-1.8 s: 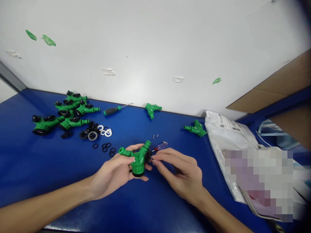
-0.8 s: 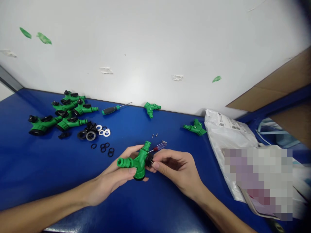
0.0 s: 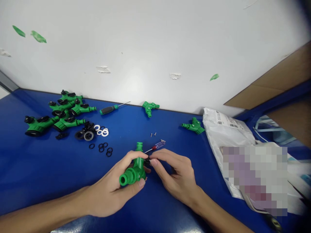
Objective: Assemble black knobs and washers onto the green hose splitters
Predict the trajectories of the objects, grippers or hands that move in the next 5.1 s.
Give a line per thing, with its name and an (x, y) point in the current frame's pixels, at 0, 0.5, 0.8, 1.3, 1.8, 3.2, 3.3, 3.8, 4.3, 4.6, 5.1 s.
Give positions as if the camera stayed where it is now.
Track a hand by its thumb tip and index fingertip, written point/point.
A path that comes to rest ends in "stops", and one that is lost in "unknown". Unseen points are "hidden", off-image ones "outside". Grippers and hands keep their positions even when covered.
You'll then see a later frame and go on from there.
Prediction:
green Y-shaped hose splitter: (136, 170) (136, 170) (136, 172) (136, 172) (123, 159) (118, 153) (118, 153) (118, 155) (119, 156) (118, 157) (116, 156)
screwdriver with red and clear purple handle: (154, 148) (154, 148) (154, 148) (154, 148) (158, 143) (169, 149) (169, 149) (167, 152) stops
small silver screw: (149, 159) (149, 159) (148, 161) (149, 162) (138, 150) (133, 146) (133, 146) (131, 147) (132, 149) (131, 148) (130, 146)
left hand: (143, 179)/(148, 158) (143, 179)/(148, 159) (144, 181)/(151, 162) (144, 180)/(150, 161) (135, 161)/(135, 149) (132, 152)/(131, 145) (132, 152)/(132, 145) (131, 153)/(131, 146) stops
right hand: (152, 160)/(149, 163) (153, 160)/(150, 163) (151, 160)/(151, 167) (153, 160)/(152, 170) (163, 146)/(160, 144) (178, 151)/(170, 148) (177, 151)/(170, 148) (174, 154)/(170, 148) (168, 155)/(170, 150) (169, 155)/(168, 153) (168, 157)/(169, 152)

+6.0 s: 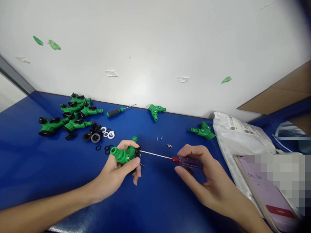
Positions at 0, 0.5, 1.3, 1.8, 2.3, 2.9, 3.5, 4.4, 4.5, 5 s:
green Y-shaped hose splitter: (127, 155) (128, 156) (132, 161) (134, 160) (135, 161) (138, 162) (138, 161) (138, 159) (138, 159) (136, 155)
screwdriver with red and clear purple handle: (173, 159) (174, 158) (162, 151) stops
black valve knob: hidden hidden hidden hidden hidden hidden hidden hidden (89, 131) (146, 137)
left hand: (140, 157)/(138, 149) (142, 158)/(138, 152) (142, 156)/(138, 149) (145, 161)/(140, 150) (147, 170)/(141, 155) (151, 174)/(143, 158) (151, 175)/(143, 158) (151, 174)/(143, 157) (151, 172)/(143, 156) (140, 152)/(143, 148)
right hand: (178, 164)/(178, 157) (177, 163)/(177, 156) (165, 152)/(166, 152) unknown

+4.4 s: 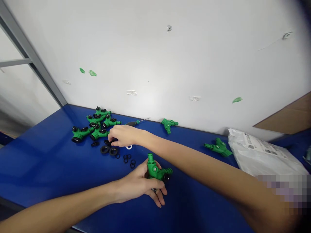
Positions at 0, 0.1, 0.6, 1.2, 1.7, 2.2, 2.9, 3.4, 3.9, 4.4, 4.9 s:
green Y-shaped hose splitter: (156, 171) (156, 170) (156, 166) (160, 174) (160, 175) (160, 177) (160, 178) (163, 174) stops
black valve knob: hidden (111, 140) (166, 150) (167, 172) (169, 176) (169, 177) (168, 179) (161, 170) stops
left hand: (170, 186)/(160, 169) (171, 184)/(160, 168) (161, 162)/(160, 161) (169, 176)/(166, 171) (171, 184)/(169, 175) (171, 186)/(169, 177) (172, 187)/(170, 179) (168, 176)/(166, 168) (172, 180)/(165, 168) stops
right hand: (113, 145)/(111, 145) (113, 143)/(113, 143) (166, 153)/(163, 147) (170, 174)/(167, 169) (170, 177)/(165, 168) (169, 177)/(164, 177) (167, 177)/(162, 175) (189, 162)/(183, 160) (175, 154)/(169, 151) (175, 150)/(172, 154) (174, 154)/(171, 155)

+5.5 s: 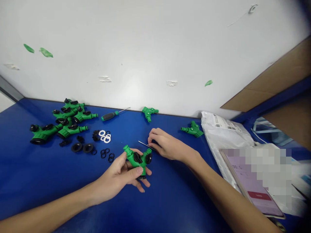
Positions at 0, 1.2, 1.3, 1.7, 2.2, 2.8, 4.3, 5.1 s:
green Y-shaped hose splitter: (139, 162) (139, 165) (139, 164) (139, 167) (139, 167) (139, 167) (139, 167) (136, 170)
black valve knob: (138, 158) (143, 162) (143, 162) (144, 166) (145, 166) (145, 165) (144, 165) (143, 169)
small silver screw: (149, 145) (145, 162) (145, 163) (147, 166) (149, 166) (148, 166) (147, 165) (146, 170)
left hand: (147, 166)/(143, 155) (143, 163)/(145, 160) (143, 164)/(145, 161) (145, 168)/(146, 164) (145, 169)/(148, 167) (145, 168)/(148, 165) (143, 169)/(146, 162) (143, 177)/(144, 167)
right hand: (150, 143)/(150, 147) (147, 163)/(144, 166) (147, 164)/(143, 166) (149, 166)/(146, 172) (146, 176)/(143, 160) (150, 168)/(148, 167) (150, 164)/(149, 169) (148, 169)/(149, 178)

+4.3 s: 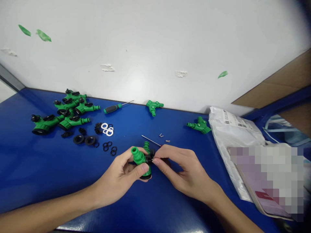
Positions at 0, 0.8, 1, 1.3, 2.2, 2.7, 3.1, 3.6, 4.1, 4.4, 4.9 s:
green Y-shaped hose splitter: (142, 162) (140, 165) (140, 166) (139, 166) (138, 165) (139, 167) (139, 167) (138, 166) (137, 167) stops
black valve knob: (148, 160) (147, 164) (147, 166) (148, 164) (147, 164) (147, 165) (146, 165) (146, 165) (146, 166) stops
small silver screw: (152, 161) (151, 166) (150, 166) (152, 163) (150, 164) (150, 167) (150, 166) (150, 167) (150, 166) (148, 167) (147, 168)
left hand: (148, 164)/(150, 158) (147, 173)/(149, 162) (147, 175)/(149, 161) (146, 172)/(149, 163) (147, 170)/(149, 164) (147, 172)/(150, 166) (147, 174)/(149, 164) (148, 173)/(148, 167) (147, 174)/(148, 166) (147, 175)/(146, 170) (146, 174)/(146, 165)
right hand: (155, 160)/(154, 165) (153, 165)/(153, 174) (152, 165)/(153, 175) (153, 168)/(150, 165) (154, 166)/(150, 168) (157, 167)/(150, 170) (152, 167)/(150, 170) (154, 168)/(148, 170) (152, 168)/(149, 168) (152, 168)/(147, 171) (150, 170)/(148, 173)

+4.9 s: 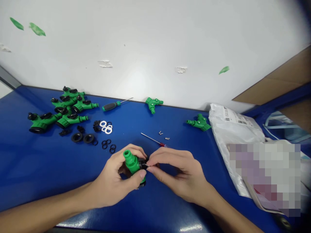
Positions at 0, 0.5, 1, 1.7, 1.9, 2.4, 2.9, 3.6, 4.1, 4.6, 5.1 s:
green Y-shaped hose splitter: (134, 165) (132, 167) (133, 167) (134, 166) (133, 165) (135, 167) (136, 168) (130, 153) (130, 153) (131, 156) (131, 156)
screwdriver with red and clear purple handle: (160, 144) (160, 144) (160, 144) (160, 144) (160, 144) (160, 144) (160, 144) (182, 143) (181, 149) (183, 154) (183, 154)
black valve knob: (142, 164) (140, 168) (141, 168) (143, 167) (143, 165) (144, 167) (144, 169) (135, 149) (137, 152) (139, 156) (139, 157)
small silver screw: (146, 166) (146, 170) (146, 169) (147, 168) (148, 165) (148, 167) (148, 169) (139, 148) (141, 151) (143, 157) (144, 157)
left hand: (145, 172)/(146, 163) (146, 175)/(146, 171) (146, 174)/(144, 170) (147, 172)/(145, 170) (147, 171)/(145, 167) (147, 172)/(146, 170) (149, 175)/(147, 171) (139, 154)/(138, 150) (140, 156)/(139, 152) (142, 160)/(142, 154) (142, 162)/(141, 155)
right hand: (149, 168)/(147, 170) (148, 170)/(144, 174) (148, 170)/(148, 174) (150, 168)/(150, 174) (150, 167)/(149, 170) (151, 167)/(151, 176) (152, 167)/(154, 179) (188, 144)/(185, 140) (188, 153)/(186, 147) (191, 152)/(186, 149) (191, 157)/(189, 152)

